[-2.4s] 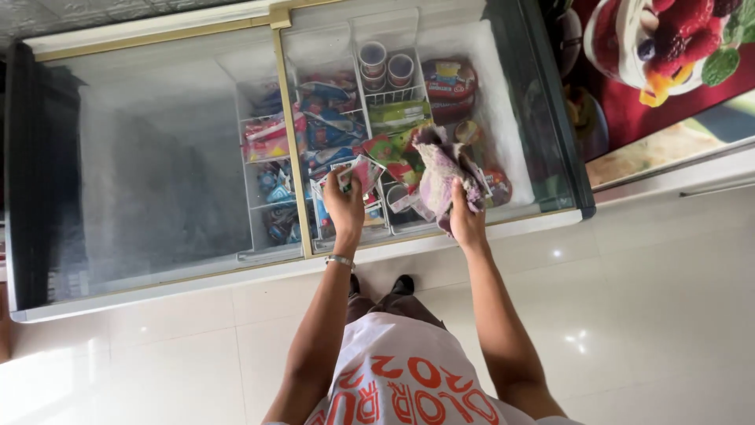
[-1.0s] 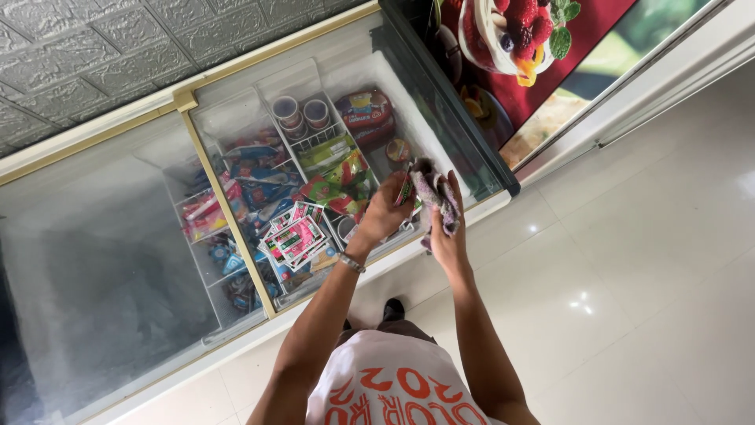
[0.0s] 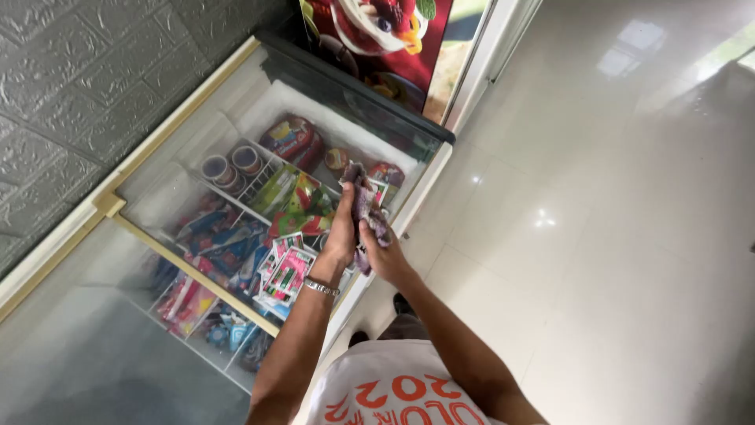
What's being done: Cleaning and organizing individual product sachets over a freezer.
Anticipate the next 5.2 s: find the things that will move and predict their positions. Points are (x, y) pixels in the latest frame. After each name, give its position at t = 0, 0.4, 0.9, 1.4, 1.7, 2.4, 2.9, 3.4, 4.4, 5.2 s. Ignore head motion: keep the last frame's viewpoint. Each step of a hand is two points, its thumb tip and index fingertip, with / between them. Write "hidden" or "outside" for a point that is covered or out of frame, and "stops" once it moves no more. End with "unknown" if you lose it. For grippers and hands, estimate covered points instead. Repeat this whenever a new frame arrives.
purple and white cloth: (367, 215) (438, 228) (439, 264) (499, 305) (492, 312) (402, 277) (300, 279) (319, 251) (385, 198) (367, 176)
pink and green sachet: (394, 216) (405, 232) (425, 240) (483, 350) (447, 340) (383, 323) (294, 315) (264, 270) (276, 247) (276, 247)
pink and green sachet: (376, 191) (376, 191) (376, 191) (376, 191) (376, 191) (376, 191) (376, 191) (376, 191) (358, 195) (346, 190)
left hand: (353, 191)/(376, 191) (399, 241)/(406, 213) (429, 224)/(459, 215) (467, 287)/(506, 255) (459, 286)/(501, 257) (350, 278)/(395, 255) (281, 277)/(315, 252) (288, 251)/(267, 235) (364, 206)/(345, 184) (357, 198)/(356, 169)
right hand: (369, 225)/(367, 207) (448, 216)/(429, 208) (436, 276)/(449, 246) (493, 344)/(519, 285) (480, 333)/(495, 287) (395, 295)/(392, 267) (306, 290)/(295, 267) (331, 240)/(323, 237) (389, 193)/(386, 193) (373, 194)/(370, 161)

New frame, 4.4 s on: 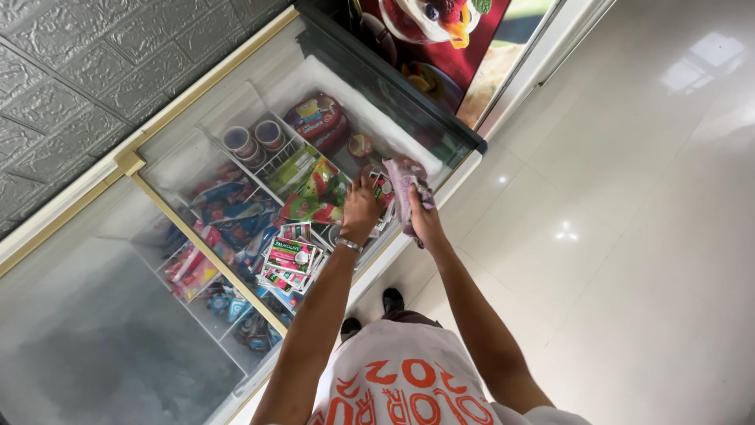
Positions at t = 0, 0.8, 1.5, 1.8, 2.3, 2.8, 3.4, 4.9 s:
purple and white cloth: (408, 192) (396, 178) (399, 208) (383, 202) (397, 166) (359, 173) (326, 241) (444, 192)
pink and green sachet: (380, 187) (368, 185) (349, 183) (357, 181) (354, 205) (352, 222) (273, 214) (299, 244)
pink and green sachet: hidden hidden hidden hidden (365, 191) (365, 191) (365, 191) (381, 175)
left hand: (384, 198)/(367, 173) (382, 200)/(382, 163) (336, 174)/(337, 149) (350, 174)/(340, 136) (373, 243)/(368, 177) (331, 202)/(362, 182) (241, 216)/(268, 175) (384, 183)/(373, 165)
right hand: (413, 188)/(409, 187) (401, 198)/(401, 159) (417, 209)/(386, 194) (405, 204)/(380, 191) (407, 187)/(385, 161) (360, 190)/(375, 138) (335, 248)/(324, 239) (438, 203)/(444, 191)

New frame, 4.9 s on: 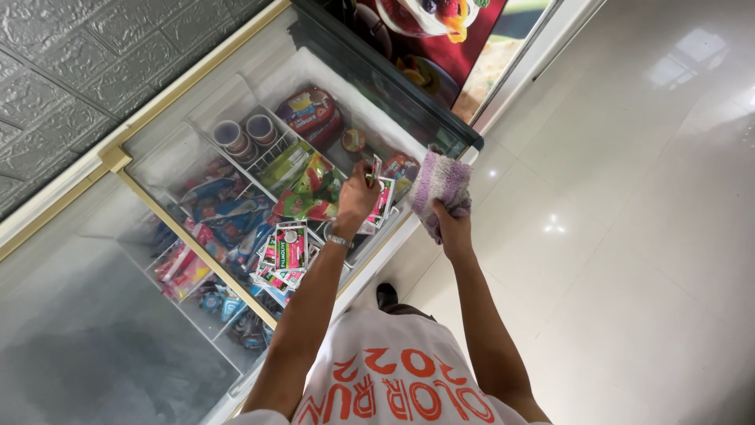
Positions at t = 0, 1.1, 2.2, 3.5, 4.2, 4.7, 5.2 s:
purple and white cloth: (440, 190) (387, 202) (431, 198) (333, 232) (391, 225) (417, 244) (464, 360)
pink and green sachet: (375, 172) (381, 150) (422, 197) (304, 214) (294, 226) (294, 226) hidden
pink and green sachet: (382, 198) (382, 198) (382, 198) (382, 198) (382, 198) (371, 177) hidden
left hand: (378, 180)/(367, 162) (361, 160)/(377, 145) (421, 187)/(440, 154) (288, 188)/(283, 170) (366, 210)/(355, 172) (379, 199)/(379, 193) (484, 335)/(497, 329)
right hand: (434, 201)/(440, 189) (382, 220)/(381, 200) (435, 200)/(416, 187) (339, 255)/(327, 223) (384, 229)/(384, 224) (417, 246)/(419, 241) (454, 375)/(447, 350)

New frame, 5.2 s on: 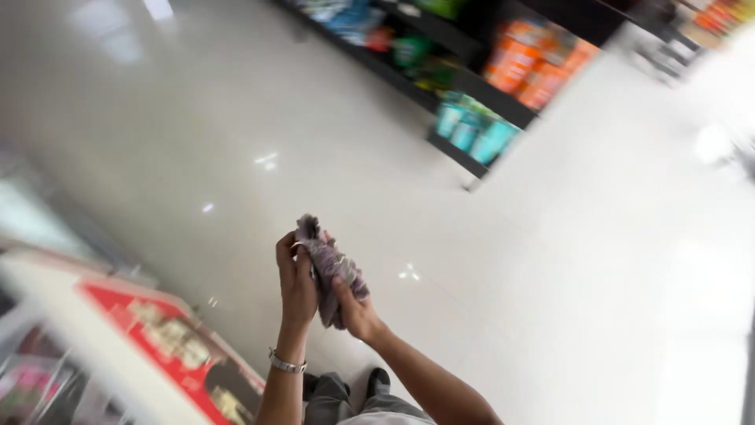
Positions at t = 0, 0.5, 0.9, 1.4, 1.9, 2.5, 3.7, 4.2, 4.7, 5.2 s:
purple and white cloth: (330, 269) (573, 335) (584, 341) (574, 346) (547, 339) (556, 356) (541, 332) (593, 324) (613, 339) (637, 356)
pink and green sachet: hidden hidden hidden hidden (614, 295) (627, 324) (568, 315) (578, 333) (591, 355) (607, 383)
left hand: (304, 250)/(308, 236) (558, 366)/(568, 312) (585, 372)/(598, 320) (590, 373)/(602, 309) (573, 318)/(587, 281) (566, 301)/(612, 281) (540, 285)/(562, 286) (606, 340)/(618, 287) (604, 391)/(610, 318) (624, 400)/(634, 321)
right hand: (337, 280)/(324, 282) (567, 354)/(545, 322) (575, 354)/(583, 330) (566, 364)/(559, 340) (536, 346)/(533, 330) (548, 367)/(572, 328) (527, 338)/(554, 307) (568, 340)/(577, 316) (589, 352)/(612, 324) (625, 366)/(631, 338)

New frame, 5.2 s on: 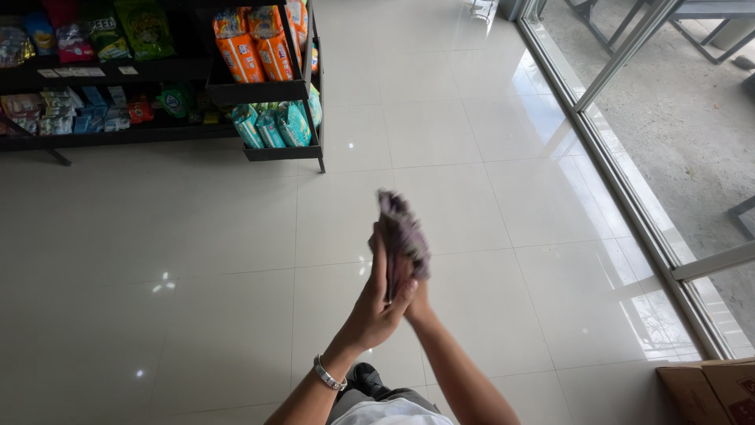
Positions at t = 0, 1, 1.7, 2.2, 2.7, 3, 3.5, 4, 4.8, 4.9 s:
purple and white cloth: (403, 236) outside outside outside outside outside (123, 410) (335, 272) (387, 202) (389, 197)
pink and green sachet: (390, 281) hidden outside outside stops
pink and green sachet: hidden outside outside outside outside outside (32, 393) (328, 227) (397, 247) (393, 238)
left hand: (408, 278)/(371, 224) outside outside outside outside outside (94, 417)/(79, 374) (335, 278)/(319, 229) (402, 268)/(379, 224) (392, 259)/(381, 222)
right hand: (402, 251)/(394, 229) outside outside outside outside outside outside/(100, 382) (347, 292)/(335, 240) (391, 230)/(387, 190) (400, 220)/(391, 193)

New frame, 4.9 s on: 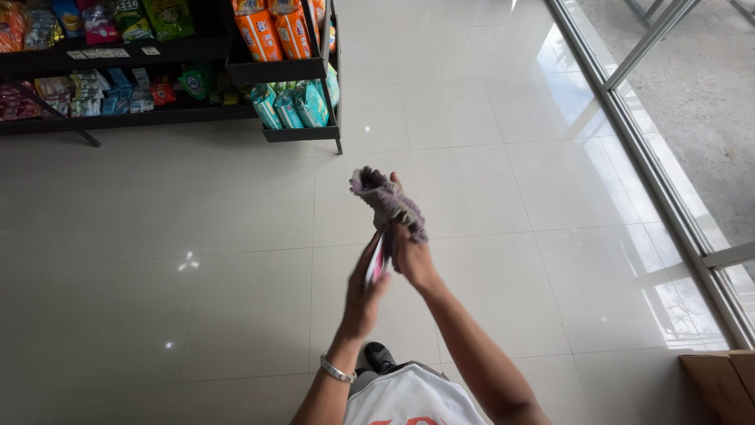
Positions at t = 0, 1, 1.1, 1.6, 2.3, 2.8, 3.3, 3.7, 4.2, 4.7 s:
purple and white cloth: (389, 204) (407, 209) (405, 205) (383, 221) (407, 202) (268, 294) outside outside outside outside
pink and green sachet: (377, 259) hidden hidden hidden (374, 248) (241, 321) outside outside outside outside
left hand: (384, 273)/(377, 232) (378, 267)/(388, 212) (381, 275)/(383, 212) (366, 281)/(357, 217) (368, 251)/(366, 228) (243, 312)/(220, 287) outside outside outside outside
right hand: (398, 230)/(392, 199) (410, 237)/(406, 199) (413, 223)/(405, 206) (385, 247)/(377, 217) (423, 221)/(400, 220) (282, 289)/(257, 297) outside outside outside outside

